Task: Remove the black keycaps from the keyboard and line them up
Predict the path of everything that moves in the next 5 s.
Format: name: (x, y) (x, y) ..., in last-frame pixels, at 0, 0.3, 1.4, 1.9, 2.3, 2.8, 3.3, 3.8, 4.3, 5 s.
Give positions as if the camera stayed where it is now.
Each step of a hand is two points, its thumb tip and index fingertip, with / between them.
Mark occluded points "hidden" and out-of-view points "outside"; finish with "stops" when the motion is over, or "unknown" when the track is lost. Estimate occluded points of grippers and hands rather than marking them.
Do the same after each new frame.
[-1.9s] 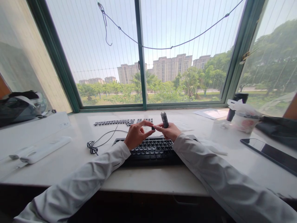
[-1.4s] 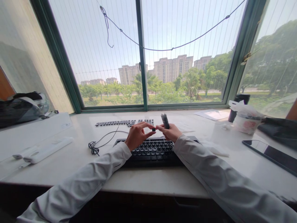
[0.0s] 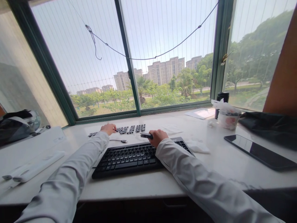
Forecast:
dark gray keycap puller tool: (147, 136) (147, 136) (147, 137) (150, 133) (148, 127) (146, 133) (145, 133) stops
left hand: (117, 132)/(116, 130) (117, 133)/(117, 132) (138, 133)/(135, 135) (140, 153)/(139, 150) (134, 151)/(135, 149) (141, 152)/(142, 151) (142, 152)/(141, 153) (142, 152)/(141, 152) (142, 152)/(141, 153) (142, 158)/(143, 153)
right hand: (150, 138)/(150, 137) (150, 139)/(149, 137) (150, 138)/(150, 137) (149, 135)/(149, 136) (138, 127)/(144, 131) (136, 131)/(144, 137) (136, 132)/(143, 138) (135, 132)/(143, 137) (136, 132)/(143, 138) (134, 135)/(140, 141)

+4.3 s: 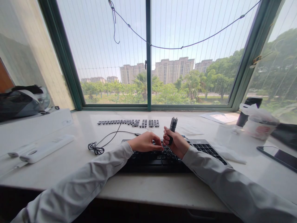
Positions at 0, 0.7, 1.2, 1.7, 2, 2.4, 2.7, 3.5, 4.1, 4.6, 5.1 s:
dark gray keycap puller tool: (173, 128) (171, 129) (170, 133) (169, 136) (177, 131) (177, 128) (177, 128) (175, 129) (169, 134) (170, 136) (170, 137)
left hand: (165, 150)/(161, 150) (166, 157)/(164, 151) (167, 157)/(165, 152) (165, 153)/(161, 150) (167, 155)/(164, 152) (166, 149)/(165, 148) (165, 149)/(164, 148) (165, 153)/(164, 150) (165, 153)/(163, 151) (164, 153)/(163, 150) (165, 151)/(162, 149)
right hand: (163, 126)/(167, 134) (161, 129)/(164, 138) (160, 132)/(163, 140) (159, 135)/(162, 144) (165, 129)/(169, 138) (165, 126)/(170, 136) (164, 127)/(170, 136) (162, 129)/(168, 138) (159, 134)/(162, 142) stops

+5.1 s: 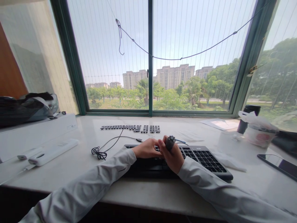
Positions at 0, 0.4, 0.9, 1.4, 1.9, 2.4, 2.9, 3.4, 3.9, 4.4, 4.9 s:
dark gray keycap puller tool: (170, 143) (178, 137) (187, 135) (187, 132) (186, 131) (186, 131) (184, 131) (185, 131) (184, 131) (188, 129) (174, 131)
black keycap: hidden hidden (166, 147) (167, 147) (165, 148) (165, 149) (165, 150) (166, 149) (165, 150) (165, 148) (161, 137)
left hand: (165, 156)/(162, 155) (168, 153)/(166, 154) (168, 148)/(165, 149) (168, 150)/(167, 147) (167, 152)/(165, 149) (168, 154)/(165, 149) (167, 155)/(164, 151) (168, 154)/(164, 149) (166, 155)/(163, 151) (166, 151)/(162, 148) (161, 139)/(161, 136)
right hand: (159, 141)/(163, 149) (166, 134)/(169, 144) (173, 130)/(176, 141) (174, 127)/(178, 139) (175, 126)/(178, 137) (175, 126)/(178, 136) (176, 124)/(177, 136) (176, 126)/(178, 135) (174, 126)/(177, 136) (177, 124)/(181, 134) (163, 135)/(163, 139)

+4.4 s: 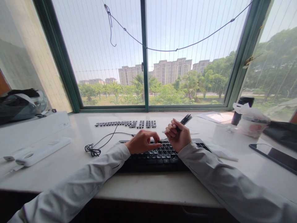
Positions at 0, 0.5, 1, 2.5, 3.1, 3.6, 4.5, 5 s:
dark gray keycap puller tool: (182, 123) (168, 125) (169, 125) (160, 136) (160, 136) (159, 136) (172, 123) (171, 125)
black keycap: (160, 142) (155, 131) (156, 130) hidden hidden hidden hidden hidden
left hand: (161, 145)/(157, 142) (156, 133)/(156, 130) (157, 134)/(157, 130) (121, 125)/(122, 124) (124, 125)/(121, 124) (123, 124)/(123, 123) (156, 134)/(155, 141) (162, 144)/(160, 149)
right hand: (172, 118)/(176, 127) (157, 130)/(158, 133) (157, 129)/(158, 134) (164, 138)/(162, 136) (164, 138)/(162, 136) (164, 138)/(162, 136) (165, 121)/(164, 127) (163, 123)/(164, 126)

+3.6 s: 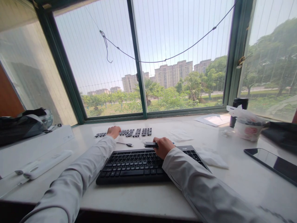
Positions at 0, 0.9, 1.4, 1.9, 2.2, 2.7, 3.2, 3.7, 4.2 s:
dark gray keycap puller tool: (151, 144) (156, 133) (154, 135) (158, 136) (157, 137) (152, 138) (151, 139) (151, 139) (145, 137)
left hand: (120, 134)/(121, 133) (144, 144)/(146, 151) (148, 154)/(149, 159) (147, 150)/(148, 156) (146, 149)/(148, 158) (145, 157)/(146, 157) unknown
right hand: (156, 147)/(154, 145) (148, 132)/(150, 137) (146, 135)/(149, 136) (152, 130)/(153, 134) (151, 129)/(153, 134) (142, 137)/(149, 145) (142, 137)/(148, 145) (141, 138)/(147, 146) (135, 138)/(143, 145)

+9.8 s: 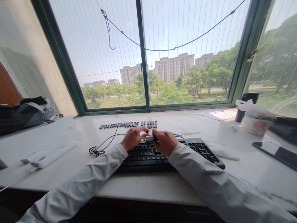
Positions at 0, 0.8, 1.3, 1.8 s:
dark gray keycap puller tool: (151, 139) (161, 130) stops
black keycap: (147, 132) (120, 118) hidden hidden
left hand: (148, 135)/(149, 132) (122, 119)/(120, 117) (122, 127)/(121, 126) (122, 128)/(122, 127)
right hand: (154, 140)/(152, 136) (162, 131)/(164, 130) (162, 133)/(164, 132) (161, 133)/(163, 133)

